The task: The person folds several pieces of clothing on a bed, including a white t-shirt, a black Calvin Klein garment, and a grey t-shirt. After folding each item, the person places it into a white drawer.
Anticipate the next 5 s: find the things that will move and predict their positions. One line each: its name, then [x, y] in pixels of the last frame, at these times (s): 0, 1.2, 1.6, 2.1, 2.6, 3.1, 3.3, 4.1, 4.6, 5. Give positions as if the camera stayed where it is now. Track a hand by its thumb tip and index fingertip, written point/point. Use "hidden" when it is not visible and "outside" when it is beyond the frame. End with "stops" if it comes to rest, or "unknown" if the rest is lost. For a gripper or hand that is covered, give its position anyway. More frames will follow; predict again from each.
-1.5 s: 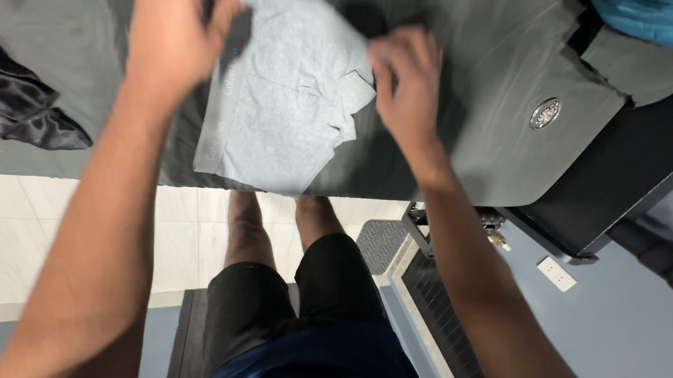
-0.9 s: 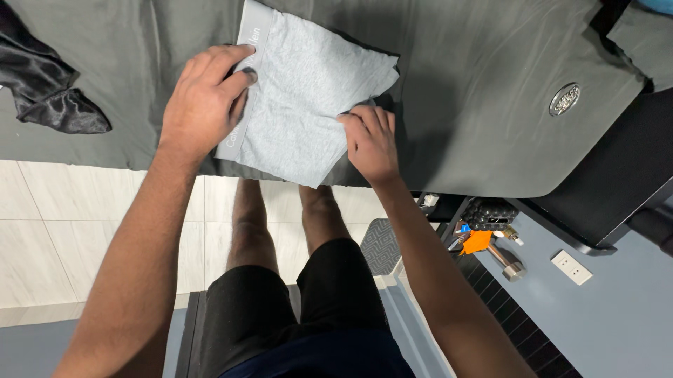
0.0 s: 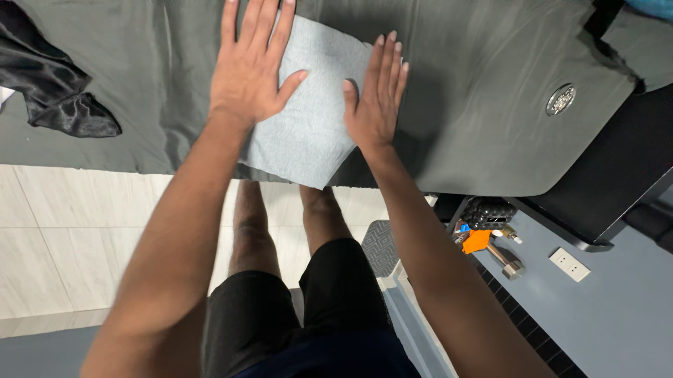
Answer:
light grey boxer briefs: [310, 100] [322, 81] [322, 71] [318, 65] [326, 68] [312, 66] [312, 70] [287, 54] [293, 59] [287, 55]
left hand: [310, 72]/[284, 1] [280, 48]/[273, 37] [282, 29]/[272, 7] [315, 65]/[308, 4] [320, 83]/[317, 13] [355, 106]/[348, 60] [333, 77]/[332, 44] [285, 64]/[275, 19] [290, 67]/[276, 8] [255, 181]/[211, 140]
right hand: [346, 81]/[383, 41] [374, 79]/[374, 72] [380, 61]/[384, 49] [318, 71]/[334, 26] [377, 88]/[413, 61] [370, 96]/[373, 95] [354, 86]/[360, 79] [312, 69]/[312, 30] [293, 65]/[328, 16] [297, 74]/[309, 63]

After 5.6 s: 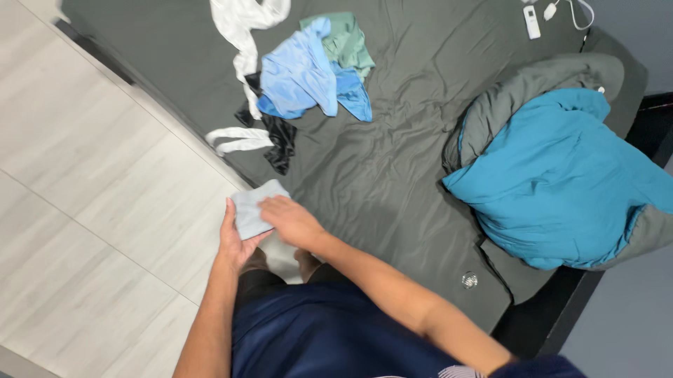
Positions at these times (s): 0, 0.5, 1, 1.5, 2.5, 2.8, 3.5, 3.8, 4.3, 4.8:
light grey boxer briefs: [258, 208] [76, 239] outside outside outside outside outside outside outside outside
left hand: [230, 202]/[258, 200] [48, 251]/[68, 234] outside outside outside outside outside outside outside outside
right hand: [278, 226]/[264, 211] outside outside outside outside outside outside outside outside outside

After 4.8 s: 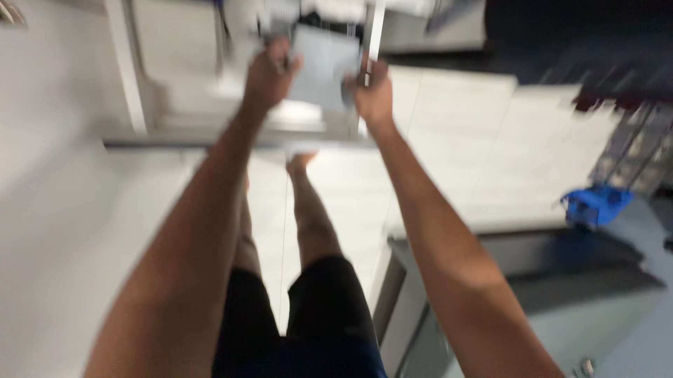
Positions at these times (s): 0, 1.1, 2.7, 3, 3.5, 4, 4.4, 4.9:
right hand: [344, 80]/[358, 62] [338, 47]/[338, 60] [347, 92]/[347, 65] [341, 216]/[344, 184] [378, 370]/[382, 343] outside outside outside

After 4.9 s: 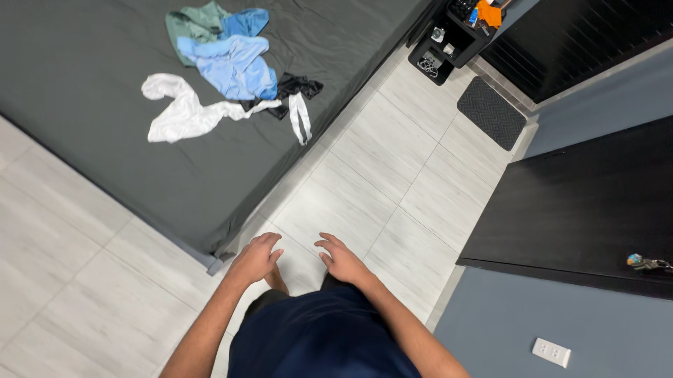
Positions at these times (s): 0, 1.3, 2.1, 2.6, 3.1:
light blue underwear: [234, 67] [234, 67] [226, 70] [223, 35] outside
left hand: [281, 251]/[279, 237] [340, 111]/[335, 108] [275, 54]/[262, 42] [266, 31]/[261, 27] outside
right hand: [322, 256]/[316, 247] [374, 92]/[366, 87] [321, 15]/[314, 16] [320, 6]/[310, 7] outside

